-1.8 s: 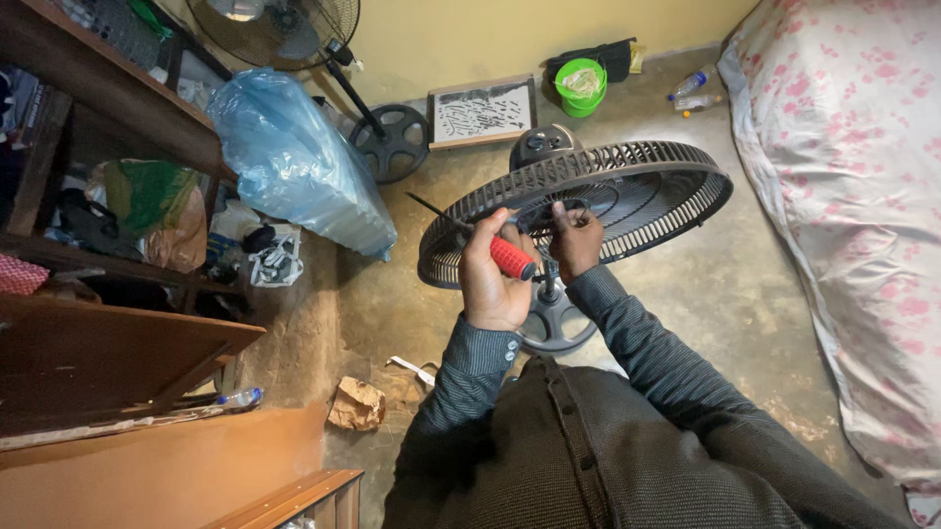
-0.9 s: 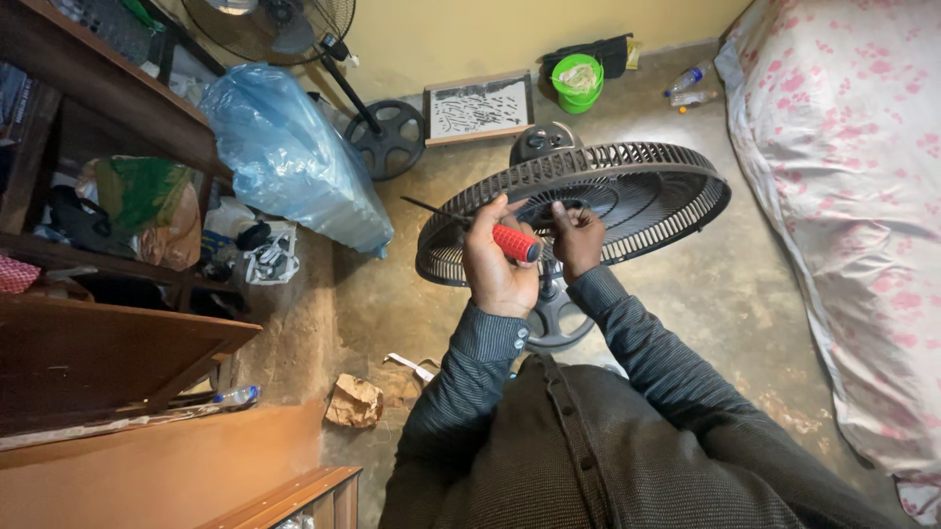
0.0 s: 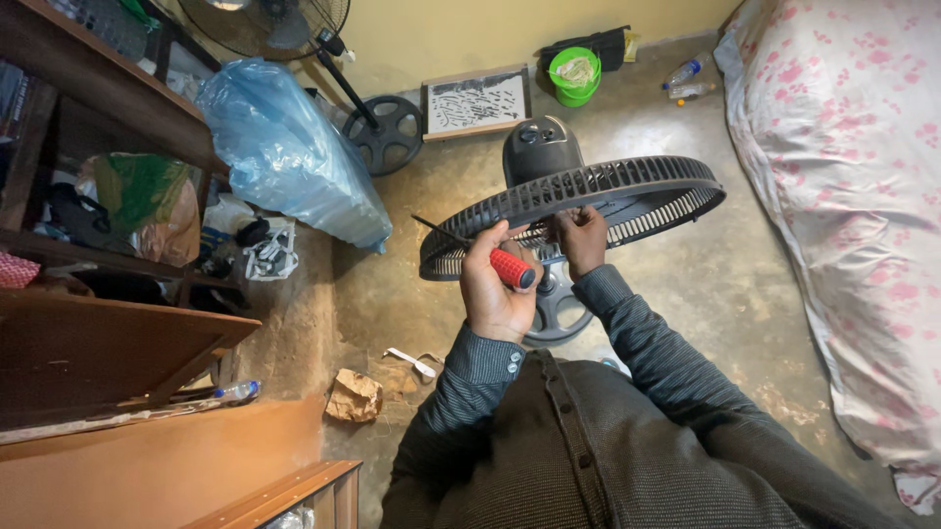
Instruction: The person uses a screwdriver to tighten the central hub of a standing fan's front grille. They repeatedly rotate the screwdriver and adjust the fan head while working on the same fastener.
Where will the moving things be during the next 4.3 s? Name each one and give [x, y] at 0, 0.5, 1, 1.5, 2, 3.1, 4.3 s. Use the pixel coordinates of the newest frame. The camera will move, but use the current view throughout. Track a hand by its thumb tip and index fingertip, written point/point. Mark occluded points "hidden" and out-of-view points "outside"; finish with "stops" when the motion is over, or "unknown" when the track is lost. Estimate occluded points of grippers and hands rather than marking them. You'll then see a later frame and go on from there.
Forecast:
red-handled screwdriver: [484, 251] [475, 249] [480, 243] [479, 241] [471, 245] [485, 262] [526, 262]
left hand: [499, 224]/[518, 229] [490, 222]/[512, 226] [494, 214]/[516, 214] [494, 215]/[518, 214] [484, 215]/[509, 214] [525, 265]/[518, 289] [534, 263]/[520, 288]
right hand: [558, 210]/[559, 215] [554, 205]/[554, 216] [557, 201]/[556, 220] [556, 200]/[556, 222] [552, 200]/[555, 222] [554, 196]/[548, 224] [557, 191]/[547, 221]

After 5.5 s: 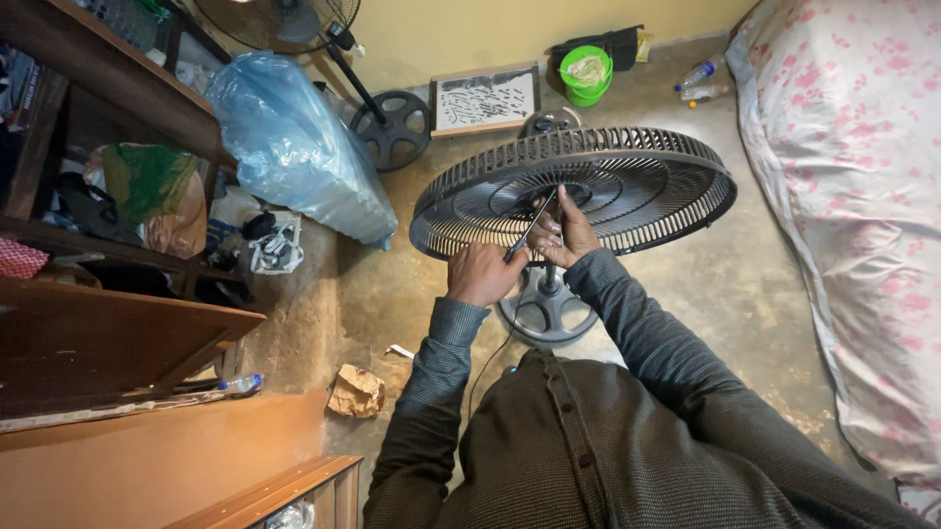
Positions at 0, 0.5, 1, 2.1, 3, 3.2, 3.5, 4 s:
red-handled screwdriver: [513, 250] [523, 253] [522, 254] [526, 256] [535, 254] stops
black standing fan with open, bladeless grille: [570, 195] [569, 195] [566, 196] [565, 196] [564, 196] [563, 194] [557, 196] [541, 196]
left hand: [527, 252]/[498, 269] [535, 253]/[509, 280] [534, 255]/[511, 277] [535, 258]/[515, 282] [544, 255]/[534, 270] [546, 253]/[544, 263] [553, 257]/[538, 285] [529, 248]/[546, 282]
right hand: [565, 186]/[539, 207] [563, 188]/[535, 207] [560, 189]/[532, 206] [558, 188]/[528, 204] [558, 186]/[526, 203] [559, 186]/[522, 204] [551, 195]/[522, 212] [537, 218]/[522, 229]

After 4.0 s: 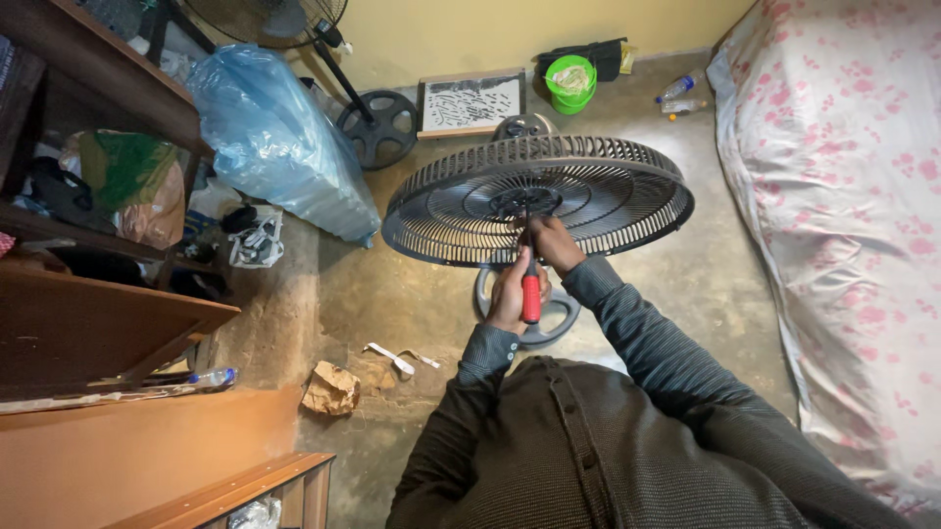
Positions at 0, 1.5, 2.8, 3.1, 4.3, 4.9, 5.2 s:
left hand: [522, 251]/[537, 285] [529, 267]/[535, 306] [533, 266]/[538, 304] [535, 266]/[539, 303] [538, 266]/[535, 298] [537, 262]/[534, 295] [533, 257]/[541, 285]
right hand: [530, 221]/[515, 232] [553, 222]/[564, 216] [556, 213]/[570, 218] [555, 212]/[570, 215] [553, 208]/[568, 216] [549, 247]/[553, 265] [544, 277]/[545, 306]

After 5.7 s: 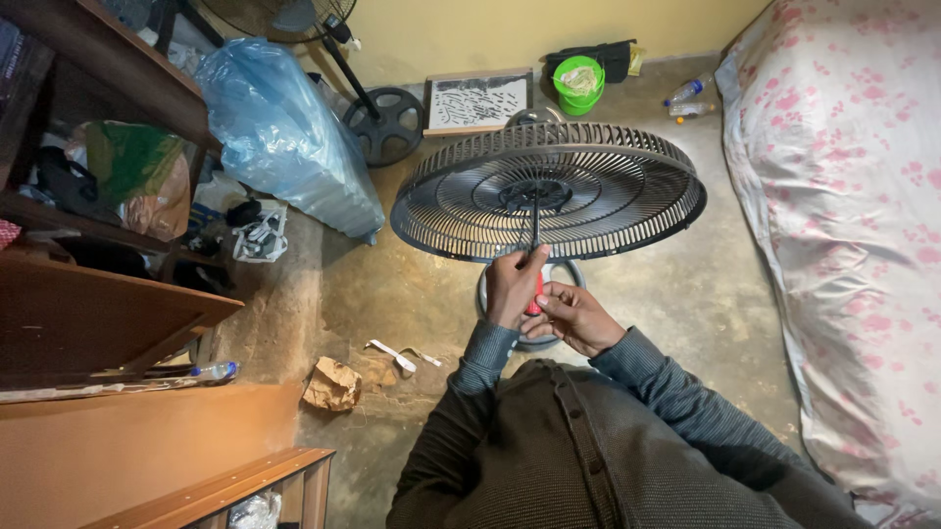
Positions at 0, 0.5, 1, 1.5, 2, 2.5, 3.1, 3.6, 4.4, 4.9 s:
red-handled screwdriver: [535, 254] [535, 255] [538, 256] [536, 258] [535, 256] [538, 258] [538, 260] [538, 267] [625, 327] [620, 288]
left hand: [544, 250]/[531, 280] [536, 260]/[544, 277] [543, 256]/[541, 273] [552, 269]/[533, 285] [546, 268]/[525, 283] [540, 276]/[544, 286] [544, 280]/[547, 288] [549, 279]/[544, 293] [516, 294]/[528, 277] [567, 271]/[573, 272]
right hand: [543, 297]/[531, 300] [550, 296]/[525, 295] [549, 292]/[533, 298] [538, 303]/[533, 306] [548, 301]/[537, 309] [553, 303]/[534, 311] [554, 302]/[534, 307] [547, 318]/[536, 319] [589, 323]/[586, 332] [586, 280]/[582, 272]

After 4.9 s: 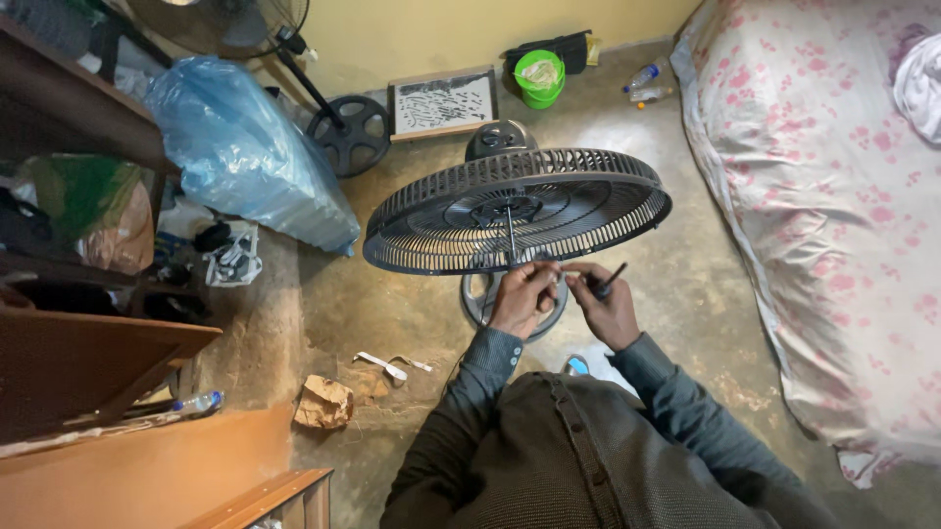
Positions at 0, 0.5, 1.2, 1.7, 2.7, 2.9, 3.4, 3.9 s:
red-handled screwdriver: [604, 285] [588, 277] [594, 259] [613, 257] [654, 227] [656, 227] [657, 225] [651, 263]
black standing fan with open, bladeless grille: [515, 210] [515, 210] [515, 210] [515, 210] [495, 233] [495, 231] [495, 230] [507, 222]
left hand: [550, 271]/[556, 272] [558, 252]/[568, 266] [558, 259]/[563, 256] [544, 224]/[542, 218] [524, 215]/[519, 214] stops
right hand: [569, 280]/[565, 272] [568, 275]/[571, 260] [570, 263]/[565, 252] [589, 239]/[591, 237] [643, 215]/[650, 212] [645, 215]/[649, 210] [646, 214]/[649, 207] [625, 256]/[643, 259]

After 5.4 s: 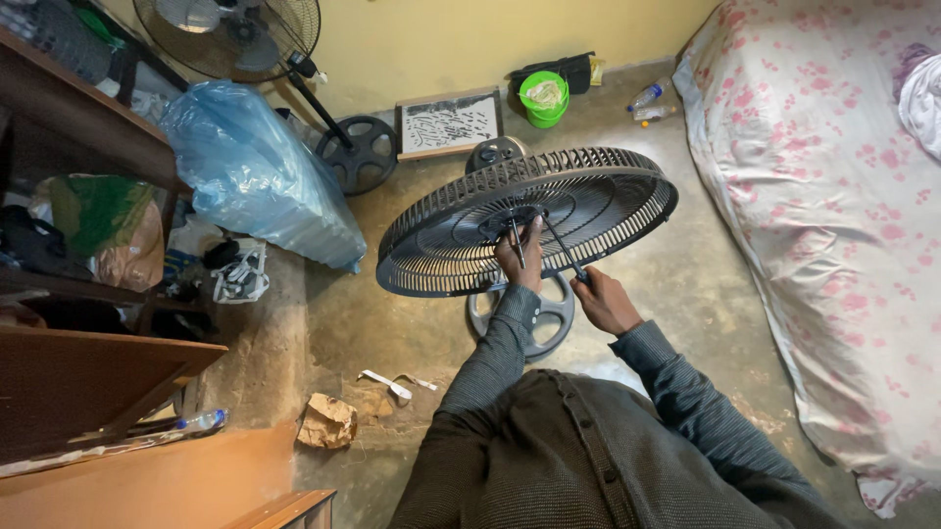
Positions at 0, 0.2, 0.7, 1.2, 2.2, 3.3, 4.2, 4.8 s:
left hand: [538, 222]/[539, 229] [539, 228]/[537, 233] [537, 254]/[545, 261] [544, 249]/[551, 259] [541, 247]/[552, 259] stops
right hand: [573, 282]/[583, 283] [568, 284]/[578, 285] [571, 299]/[584, 283] [567, 290]/[576, 284] [594, 277]/[576, 286] [585, 291]/[576, 295] [596, 292]/[580, 299] [590, 297]/[597, 297]

